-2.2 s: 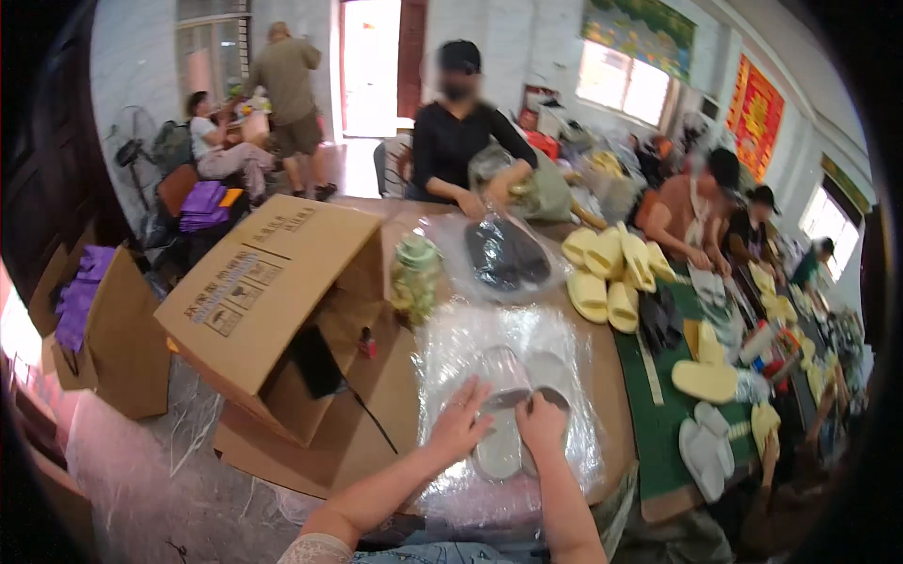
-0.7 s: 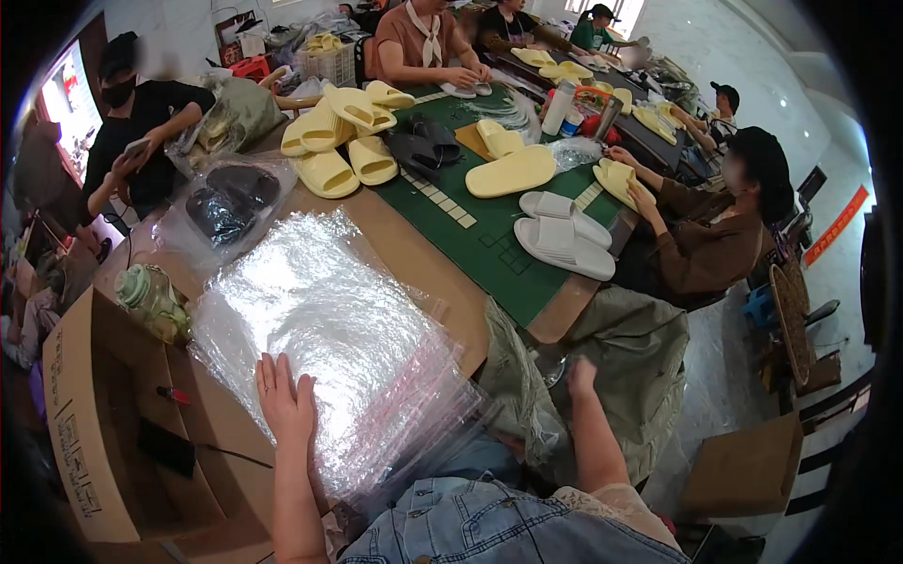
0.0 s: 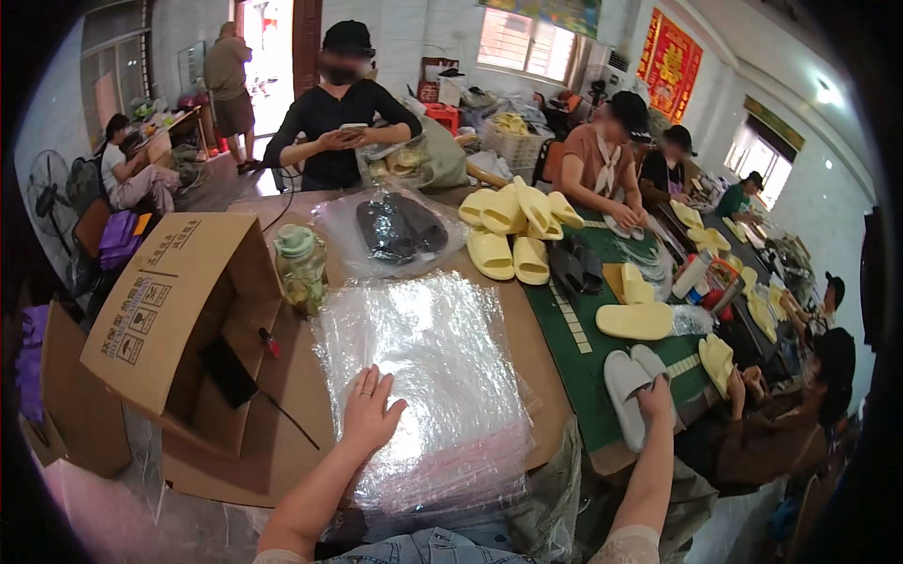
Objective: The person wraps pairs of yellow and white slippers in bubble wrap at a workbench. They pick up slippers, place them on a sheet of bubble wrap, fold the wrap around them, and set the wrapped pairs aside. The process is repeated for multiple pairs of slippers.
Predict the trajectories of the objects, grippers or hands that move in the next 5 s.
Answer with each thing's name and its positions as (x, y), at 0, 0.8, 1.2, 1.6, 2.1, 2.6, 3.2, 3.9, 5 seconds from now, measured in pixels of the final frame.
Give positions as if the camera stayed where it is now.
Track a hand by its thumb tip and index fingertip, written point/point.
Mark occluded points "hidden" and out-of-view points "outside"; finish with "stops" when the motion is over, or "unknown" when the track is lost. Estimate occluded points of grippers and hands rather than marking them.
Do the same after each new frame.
pair of white slippers: (638, 392) (605, 420) (584, 455) (562, 470) (504, 484) (429, 374) (429, 382) stops
left hand: (402, 403)/(389, 377) (427, 457)/(428, 423) (452, 474)/(453, 434) (435, 434)/(443, 419) (461, 446)/(471, 426) (446, 472)/(468, 446) (412, 408)/(412, 378) stops
right hand: (641, 390)/(653, 377) (615, 416)/(620, 424) (597, 451)/(596, 443) (569, 469)/(573, 455) (507, 486)/(518, 479) (423, 369)/(437, 373) (425, 371)/(444, 374) (485, 489)/(483, 488) (510, 473)/(513, 471)

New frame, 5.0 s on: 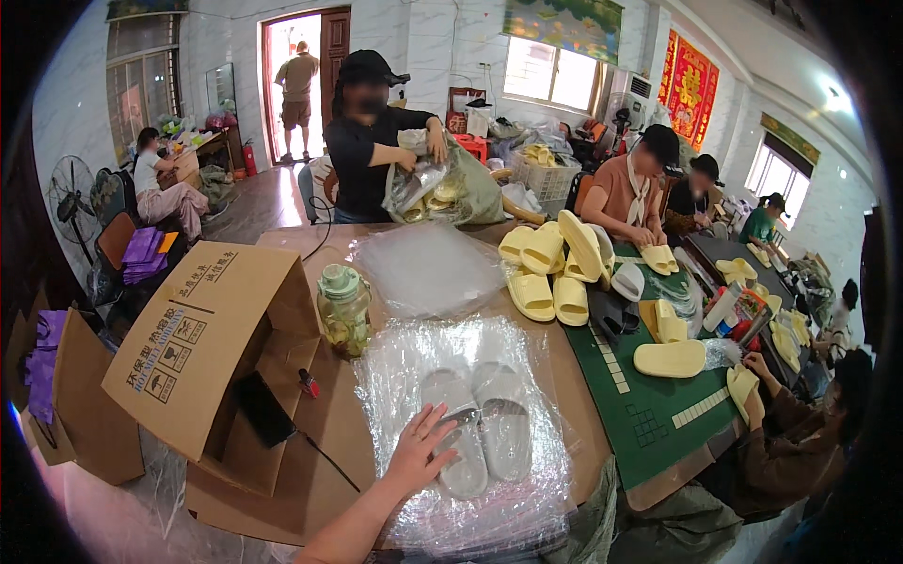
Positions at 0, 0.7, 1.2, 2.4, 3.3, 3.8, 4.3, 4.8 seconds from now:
pair of white slippers: (477, 427) (477, 427) (477, 427) (477, 427) (482, 439) (689, 522) (605, 545) hidden
clear plastic bag: (473, 430) (473, 430) (473, 430) (473, 430) (472, 440) (684, 530) (601, 549) hidden
left hand: (453, 453)/(455, 424) (452, 451)/(453, 423) (451, 450)/(452, 423) (452, 448)/(454, 421) (435, 434)/(422, 403) (435, 445)/(428, 417) stops
right hand: (546, 511)/(547, 509) (549, 519)/(552, 516) (552, 525)/(556, 522) (545, 540)/(547, 536) (486, 432)/(498, 433) (692, 515)/(700, 517) (630, 524)/(638, 520) (648, 438)/(651, 435)

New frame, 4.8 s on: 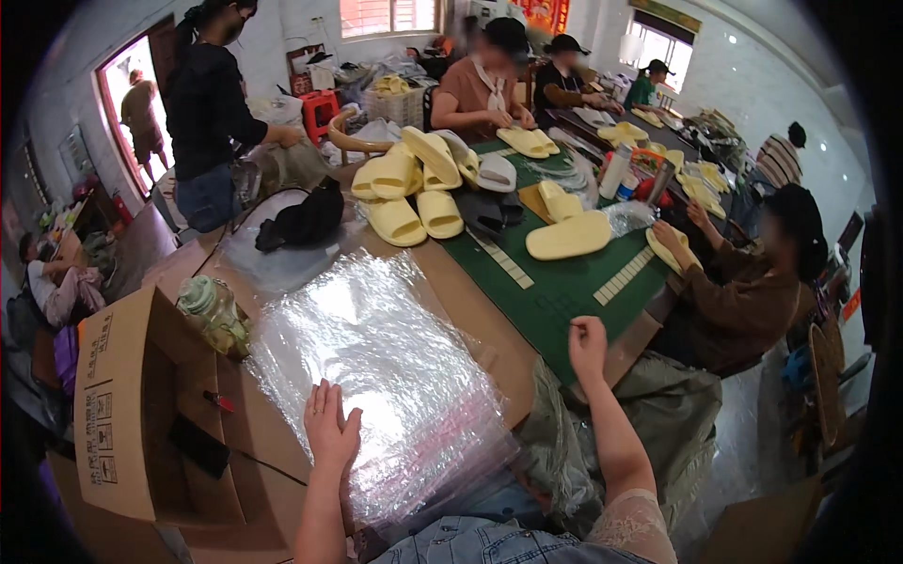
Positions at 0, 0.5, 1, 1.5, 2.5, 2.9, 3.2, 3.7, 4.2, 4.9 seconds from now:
pair of black slippers: (490, 210) (491, 213) (484, 291) (497, 322) (522, 335) (519, 326) (519, 321) (518, 328) (551, 420) (500, 450)
left hand: (356, 413)/(335, 388) (362, 416)/(338, 392) (361, 415)/(339, 391) (362, 411)/(340, 388) (362, 409)/(340, 385) (363, 408)/(341, 385) (363, 407)/(341, 384) (410, 446)/(395, 407) (387, 410)/(388, 399) (391, 418)/(387, 405)
right hand: (575, 326)/(577, 322) (489, 262)/(483, 250) (482, 360)/(473, 350) (497, 340)/(494, 301) (530, 327)/(536, 320) (514, 314)/(529, 308) (518, 315)/(532, 307) (522, 316)/(536, 320) (565, 402)/(566, 384) (528, 452)/(520, 433)

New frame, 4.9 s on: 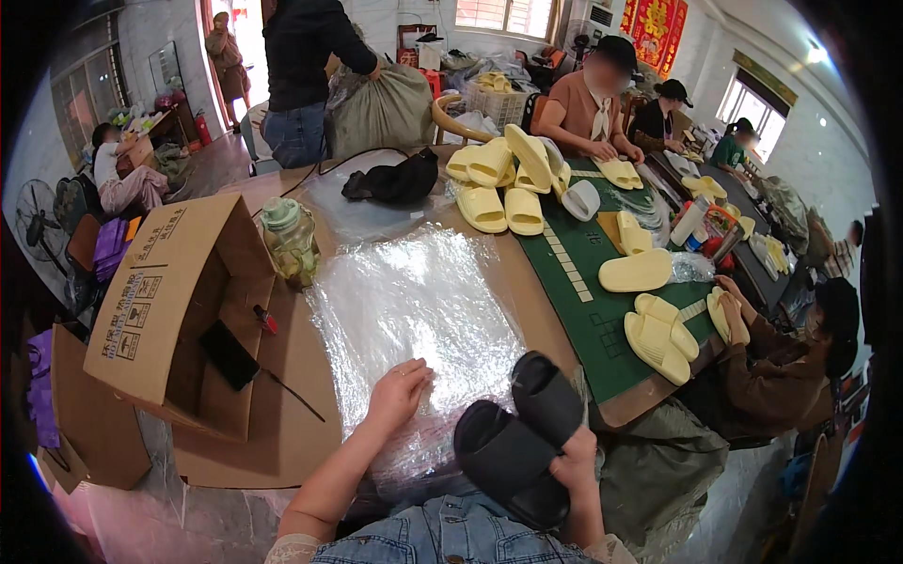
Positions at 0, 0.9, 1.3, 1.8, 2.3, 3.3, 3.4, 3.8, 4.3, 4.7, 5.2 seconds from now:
pair of black slippers: (522, 440) (439, 377) (439, 347) (445, 353) (445, 355) (581, 400) (625, 403) (611, 466) hidden hidden hidden
pair of yellow slippers: (660, 337) (660, 337) (660, 337) (660, 337) (660, 337) (660, 337) (660, 337) (660, 337) (661, 335) (632, 343) (619, 372)
clear plastic bag: (420, 345) (431, 360) (431, 357) (440, 359) (436, 360) (575, 413) (620, 416) (605, 473) hidden hidden hidden
left hand: (429, 382)/(429, 370) (467, 421)/(478, 396) (453, 442)/(466, 418) (410, 359)/(397, 325) (404, 359)/(392, 327) (408, 371)/(389, 344) (401, 372)/(384, 344) (398, 370)/(382, 342) (406, 378)/(383, 351) (394, 380)/(367, 354) (432, 420)/(431, 387)
right hand: (544, 452)/(544, 430) (449, 383)/(462, 382) (433, 346)/(451, 336) (474, 461)/(467, 442) (438, 370)/(476, 358) (587, 403)/(590, 418) (636, 414)/(631, 434) (642, 463)/(635, 471) (670, 352)/(681, 337) (635, 336)/(642, 339) (620, 366)/(631, 370)

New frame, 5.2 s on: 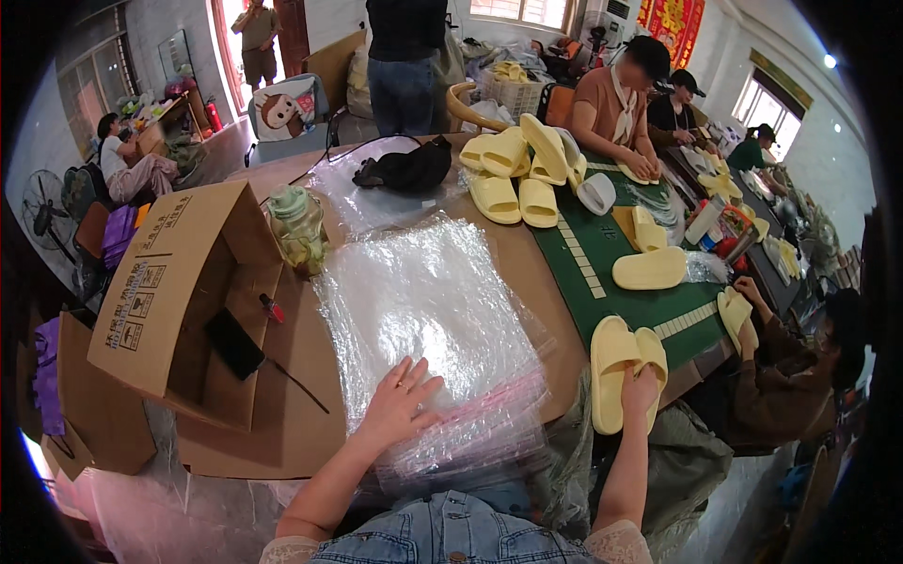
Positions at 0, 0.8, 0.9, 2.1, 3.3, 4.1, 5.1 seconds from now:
pair of yellow slippers: (628, 372) (501, 447) (497, 447) (440, 334) (442, 351) stops
left hand: (438, 414)/(438, 381) (427, 375)/(431, 355) (428, 375)/(433, 355) (435, 434)/(445, 407) (424, 402)/(427, 392) stops
right hand: (629, 365)/(640, 370) (515, 452)/(519, 439) (508, 451)/(514, 439) (437, 323)/(451, 334) (441, 375)/(453, 357) stops

